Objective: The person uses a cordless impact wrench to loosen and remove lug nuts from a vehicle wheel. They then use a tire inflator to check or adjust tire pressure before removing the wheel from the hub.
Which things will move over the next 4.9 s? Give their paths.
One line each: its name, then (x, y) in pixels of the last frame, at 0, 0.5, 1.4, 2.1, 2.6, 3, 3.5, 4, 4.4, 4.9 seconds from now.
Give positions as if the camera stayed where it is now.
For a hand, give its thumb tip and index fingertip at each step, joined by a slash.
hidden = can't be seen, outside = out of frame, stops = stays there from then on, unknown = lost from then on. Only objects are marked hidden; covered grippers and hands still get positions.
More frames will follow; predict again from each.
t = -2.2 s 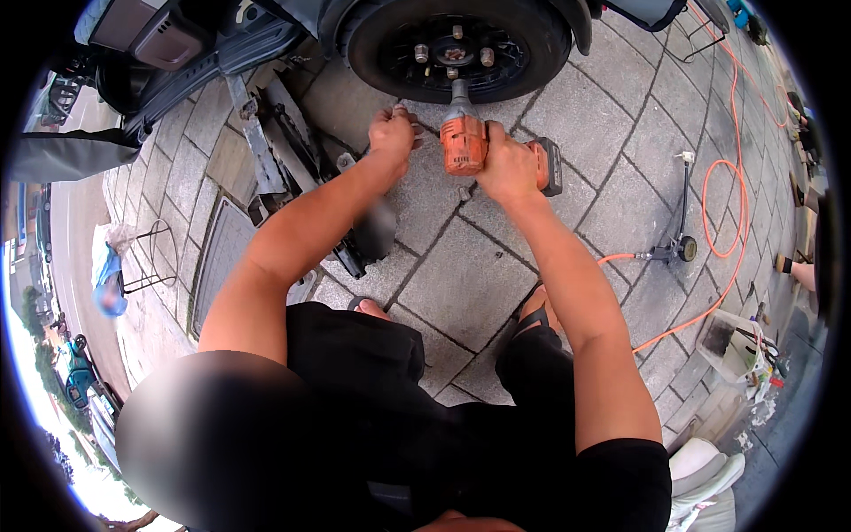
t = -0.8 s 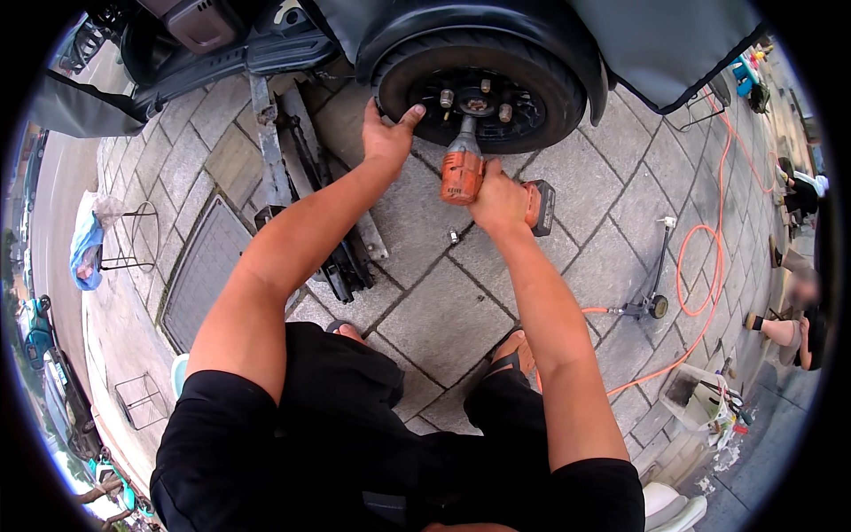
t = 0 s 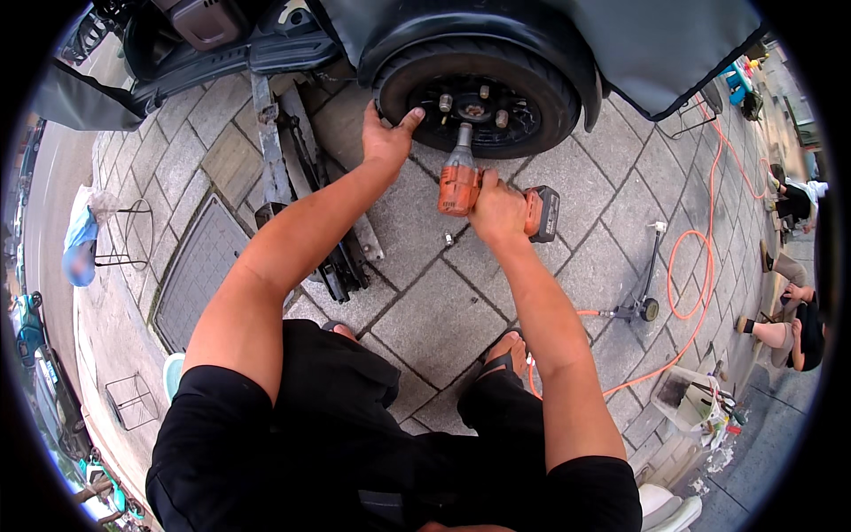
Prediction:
orange cordless impact wrench: (463, 189) (494, 208) (484, 179) (486, 177) (494, 177) (494, 180) (495, 182) (485, 211) (446, 170) (439, 164)
chrome lug nut: (501, 118) (501, 118) hidden hidden hidden hidden hidden (411, 135) hidden hidden
left hand: (422, 112)/(383, 99) (422, 112)/(379, 101) (416, 112)/(387, 97) (416, 109)/(394, 98) (420, 113)/(383, 102) (417, 111)/(389, 100) (444, 130)/(419, 134) (427, 130)/(413, 133) (425, 116)/(378, 106) (423, 108)/(373, 90)
right hand: (475, 200)/(489, 181) (496, 216)/(515, 189) (484, 193)/(508, 178) (487, 190)/(511, 176) (489, 190)/(512, 176) (490, 195)/(516, 180) (487, 196)/(515, 180) (479, 224)/(501, 205) (439, 185)/(469, 163) (434, 176)/(463, 162)

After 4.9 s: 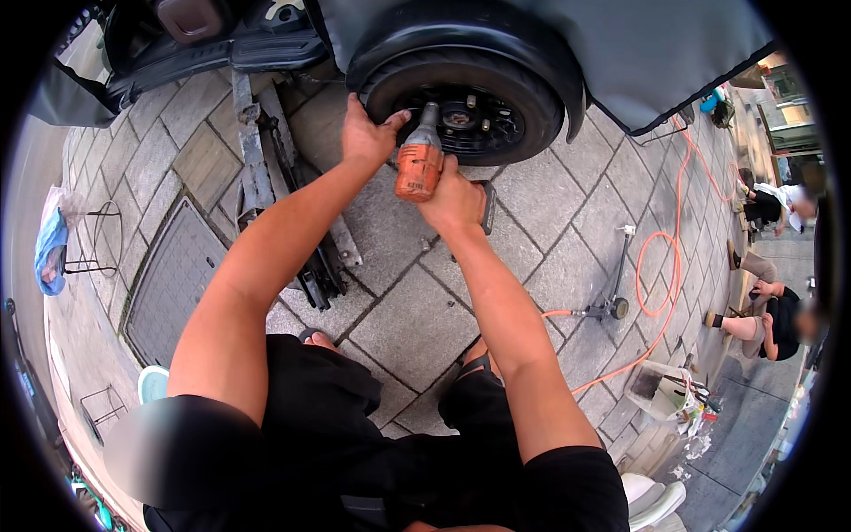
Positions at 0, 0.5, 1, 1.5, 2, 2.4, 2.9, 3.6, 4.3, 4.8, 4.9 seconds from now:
right hand: (415, 183)/(444, 169) (419, 184)/(445, 171) (420, 186)/(448, 172) (421, 185)/(449, 171) (424, 184)/(451, 170) (426, 185)/(452, 170) (428, 183)/(454, 169) (429, 186)/(458, 168) (435, 184)/(460, 168) (446, 180)/(465, 166) (451, 176)/(467, 163)

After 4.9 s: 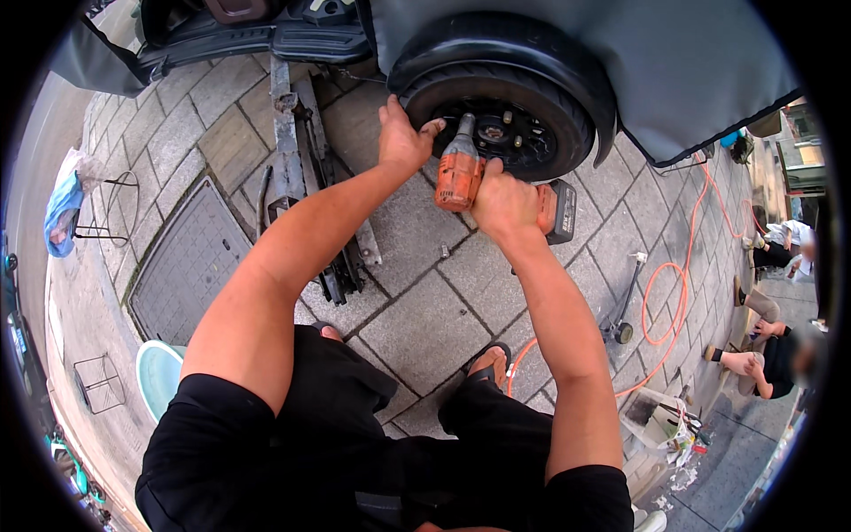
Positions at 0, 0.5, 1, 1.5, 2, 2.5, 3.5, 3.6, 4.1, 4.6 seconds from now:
orange cordless impact wrench: (461, 181) (459, 180) (484, 215) (517, 306) (504, 312) (488, 329) (477, 335) stops
chrome lug nut: (444, 250) (444, 250) (444, 250) (444, 250) (437, 249) (456, 229) (505, 178) (509, 171) (514, 145) (513, 147)
left hand: (439, 122)/(390, 95) (440, 122)/(389, 94) (441, 140)/(394, 120) (439, 221)/(431, 207) (434, 257)/(435, 243) (459, 244)/(455, 249) (486, 176)/(491, 188) (477, 179)/(479, 191) (468, 198)/(468, 209) (473, 205)/(473, 215)
right hand: (478, 187)/(495, 176) (467, 195)/(487, 176) (486, 233)/(503, 207) (530, 316)/(528, 306) (505, 328)/(505, 322) (474, 339)/(478, 333) (498, 184)/(508, 183) (502, 174)/(513, 175) (505, 146)/(517, 153) (520, 151)/(494, 151)

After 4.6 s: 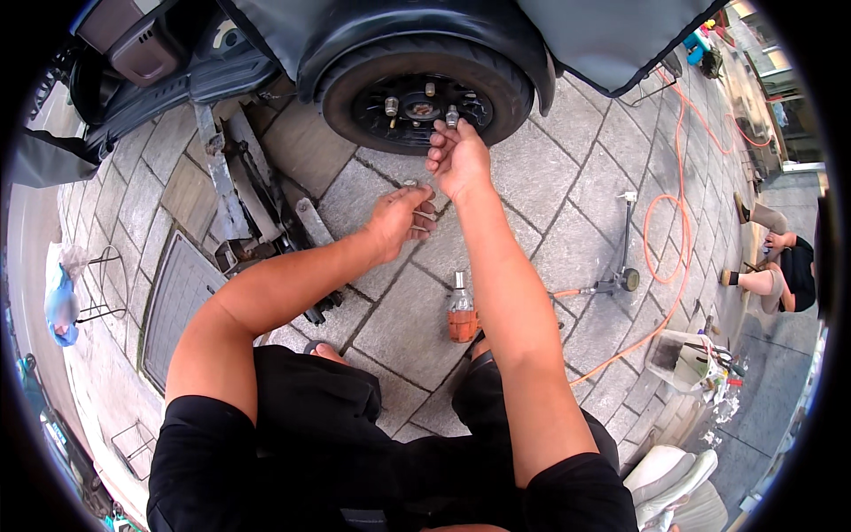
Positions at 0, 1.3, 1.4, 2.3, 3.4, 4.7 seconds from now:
orange cordless impact wrench: (463, 321) (475, 297) (474, 282) (448, 189) (453, 179) (452, 188)
left hand: (426, 189)/(430, 199) (427, 220)/(422, 230) (431, 225)/(424, 235) (446, 126)/(450, 142) (376, 114)/(329, 104) (452, 116)/(454, 128)
right hand: (463, 119)/(434, 127) (496, 313)/(487, 277) (491, 304)/(483, 271) (446, 204)/(466, 178) (452, 191)/(472, 173) (454, 201)/(472, 174)

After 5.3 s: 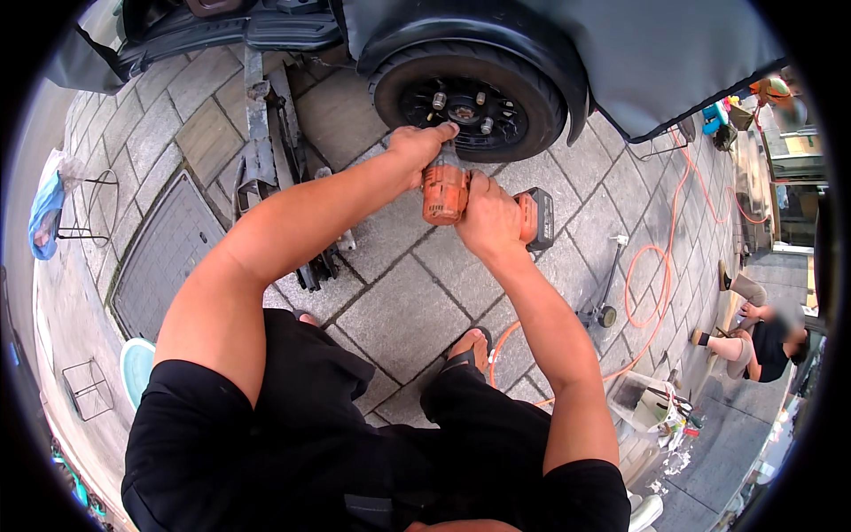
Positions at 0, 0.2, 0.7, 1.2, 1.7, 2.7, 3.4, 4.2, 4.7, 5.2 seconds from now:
orange cordless impact wrench: (447, 193) (455, 185) (444, 186) (428, 188) (429, 183) (425, 161) (436, 159) (435, 161) stops
left hand: (453, 126)/(448, 136) (447, 116)/(457, 129) (448, 122)/(445, 134) (424, 140)/(423, 155) (422, 129)/(426, 143) (411, 108)/(374, 121) (419, 103)/(375, 78) (418, 106)/(370, 81) unknown
right hand: (462, 201)/(474, 182) (448, 202)/(471, 174) (452, 203)/(469, 183) (445, 207)/(461, 182) (449, 207)/(462, 170) (410, 177)/(443, 160) (434, 177)/(461, 157) (430, 179)/(460, 162) (436, 177)/(463, 161) (432, 183)/(461, 164)

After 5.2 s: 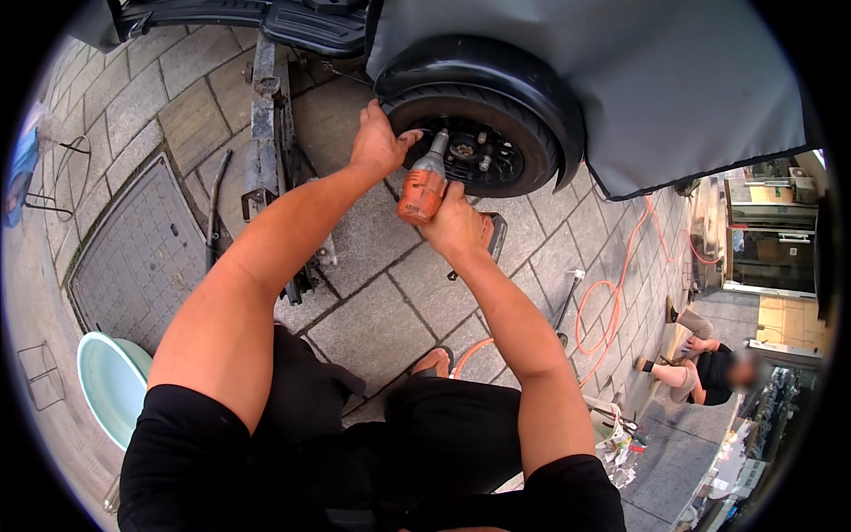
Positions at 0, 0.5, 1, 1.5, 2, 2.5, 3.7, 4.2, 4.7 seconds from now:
orange cordless impact wrench: (423, 193) (421, 218) (458, 213) (469, 213) (461, 217) (461, 217) (459, 220) (427, 201) (417, 193)
left hand: (416, 134)/(374, 98) (422, 135)/(397, 153) (441, 136)/(433, 146) (445, 136)/(437, 146) (446, 136)/(438, 146) (440, 132)/(438, 151) (402, 133)/(406, 143) (409, 128)/(418, 138) (418, 125)/(426, 137)
right hand: (420, 209)/(449, 194) (416, 237)/(443, 215) (448, 226)/(477, 211) (453, 225)/(484, 211) (457, 229)/(482, 215) (452, 230)/(480, 218) (448, 233)/(469, 217) (417, 215)/(447, 195) (412, 210)/(443, 198)

